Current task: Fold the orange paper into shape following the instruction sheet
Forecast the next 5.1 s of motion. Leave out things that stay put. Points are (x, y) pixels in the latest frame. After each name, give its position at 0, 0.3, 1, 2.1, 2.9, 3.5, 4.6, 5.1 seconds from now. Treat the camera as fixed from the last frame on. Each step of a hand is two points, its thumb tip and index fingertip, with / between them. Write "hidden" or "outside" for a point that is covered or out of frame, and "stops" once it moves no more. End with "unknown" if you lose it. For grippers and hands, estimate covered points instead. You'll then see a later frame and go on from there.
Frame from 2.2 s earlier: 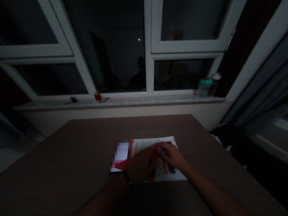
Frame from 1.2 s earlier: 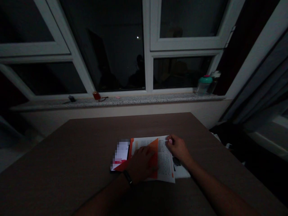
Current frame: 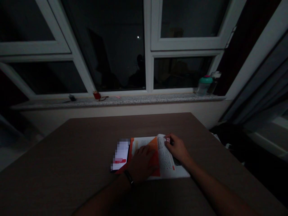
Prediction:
left hand: (158, 167)/(156, 151) (157, 165)/(154, 150) (155, 162)/(155, 152) (150, 160)/(155, 154) (154, 160)/(156, 152) stops
right hand: (168, 142)/(165, 138) (167, 142)/(165, 138) (168, 142)/(165, 137) (164, 147)/(160, 142) (166, 145)/(162, 141) (164, 146)/(160, 141) (160, 152)/(157, 149) (163, 143)/(161, 143)

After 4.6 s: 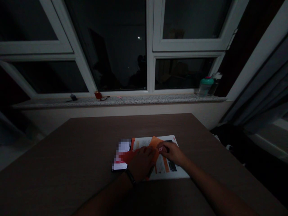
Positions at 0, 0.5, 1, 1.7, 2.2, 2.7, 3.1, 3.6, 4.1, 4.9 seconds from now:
left hand: (154, 162)/(158, 152) (154, 161)/(157, 152) (153, 162)/(157, 153) (154, 163)/(156, 152) (155, 159)/(157, 151) (155, 161)/(156, 150) (154, 161)/(155, 149) (155, 161)/(156, 151) (151, 156)/(154, 147) (152, 157)/(155, 148)
right hand: (161, 152)/(158, 149) (164, 143)/(162, 143) (164, 145)/(163, 143) (166, 140)/(164, 141) (160, 154)/(157, 153) (162, 145)/(160, 144) (160, 148)/(157, 144) (159, 152)/(159, 152) (157, 163)/(158, 162) (159, 156)/(157, 157)

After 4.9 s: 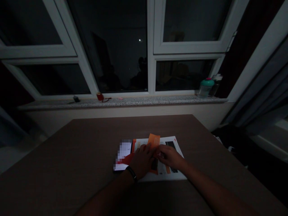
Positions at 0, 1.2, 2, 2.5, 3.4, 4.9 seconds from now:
orange paper with printed white reverse: (151, 154) (150, 160) (146, 160) (145, 160) (142, 153) (152, 158)
left hand: (153, 158)/(156, 149) (157, 164)/(157, 156) (155, 161)/(158, 156) (155, 162)/(159, 157) (153, 160)/(157, 158) (154, 158)/(159, 152)
right hand: (160, 157)/(158, 158) (161, 159)/(159, 160) (162, 153)/(159, 155) (161, 154)/(159, 157) (166, 153)/(162, 152) (163, 149)/(161, 147)

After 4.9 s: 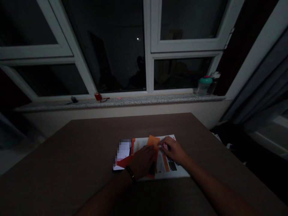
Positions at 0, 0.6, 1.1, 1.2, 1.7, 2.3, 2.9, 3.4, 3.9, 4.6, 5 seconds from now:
orange paper with printed white reverse: (151, 157) (153, 158) (153, 158) (152, 158) (155, 162) (158, 173) (158, 184) (158, 184) (158, 185) (159, 188) (159, 188)
left hand: (154, 157)/(158, 151) (151, 156)/(153, 143) (159, 161)/(159, 145) (156, 155)/(157, 146) (159, 166)/(160, 155) (158, 164)/(159, 160) (155, 156)/(154, 152) (155, 156)/(155, 151) (155, 158)/(157, 151) (154, 154)/(154, 155) (152, 154)/(153, 155)
right hand: (161, 148)/(160, 146) (161, 150)/(158, 145) (166, 142)/(168, 145) (168, 142)/(169, 144) (166, 146)/(162, 143) (163, 149)/(160, 144) (160, 155)/(157, 150) (160, 153)/(157, 147) (160, 154)/(156, 149) (158, 153)/(157, 153) (159, 154)/(156, 154)

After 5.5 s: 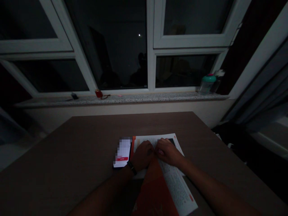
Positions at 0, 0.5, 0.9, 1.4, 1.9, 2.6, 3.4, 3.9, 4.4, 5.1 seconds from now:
orange paper with printed white reverse: (159, 187) (158, 186) (157, 186) (154, 186) (153, 185) (152, 181) (153, 165) (154, 162) (154, 161) (153, 159)
left hand: (152, 151)/(153, 154) (152, 150)/(153, 152) (153, 151)/(154, 154) (151, 149)/(152, 152) (152, 150)/(153, 153) (150, 147)/(151, 150) (150, 154)/(155, 146) (152, 153)/(156, 142) stops
right hand: (160, 153)/(158, 154) (159, 153)/(156, 151) (159, 154)/(157, 152) (157, 152)/(157, 152) (158, 153)/(157, 151) (160, 156)/(154, 149) (160, 154)/(155, 142) (158, 153)/(155, 141) (158, 152)/(155, 141) (160, 150)/(158, 140)

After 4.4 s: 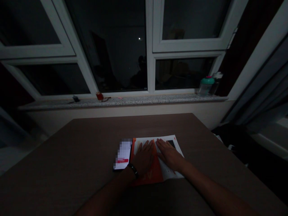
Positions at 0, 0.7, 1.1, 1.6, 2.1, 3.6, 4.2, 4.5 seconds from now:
orange paper with printed white reverse: (154, 163) (154, 161) (154, 158) (154, 157) (153, 155) stops
left hand: (153, 155)/(156, 144) (153, 154)/(155, 144) (156, 159)/(155, 146) stops
right hand: (158, 154)/(155, 143) (160, 152)/(158, 142) (160, 153)/(156, 143) (160, 153)/(157, 143) (160, 151)/(158, 141) (167, 149)/(161, 145) (168, 148)/(164, 147) (166, 149)/(163, 149)

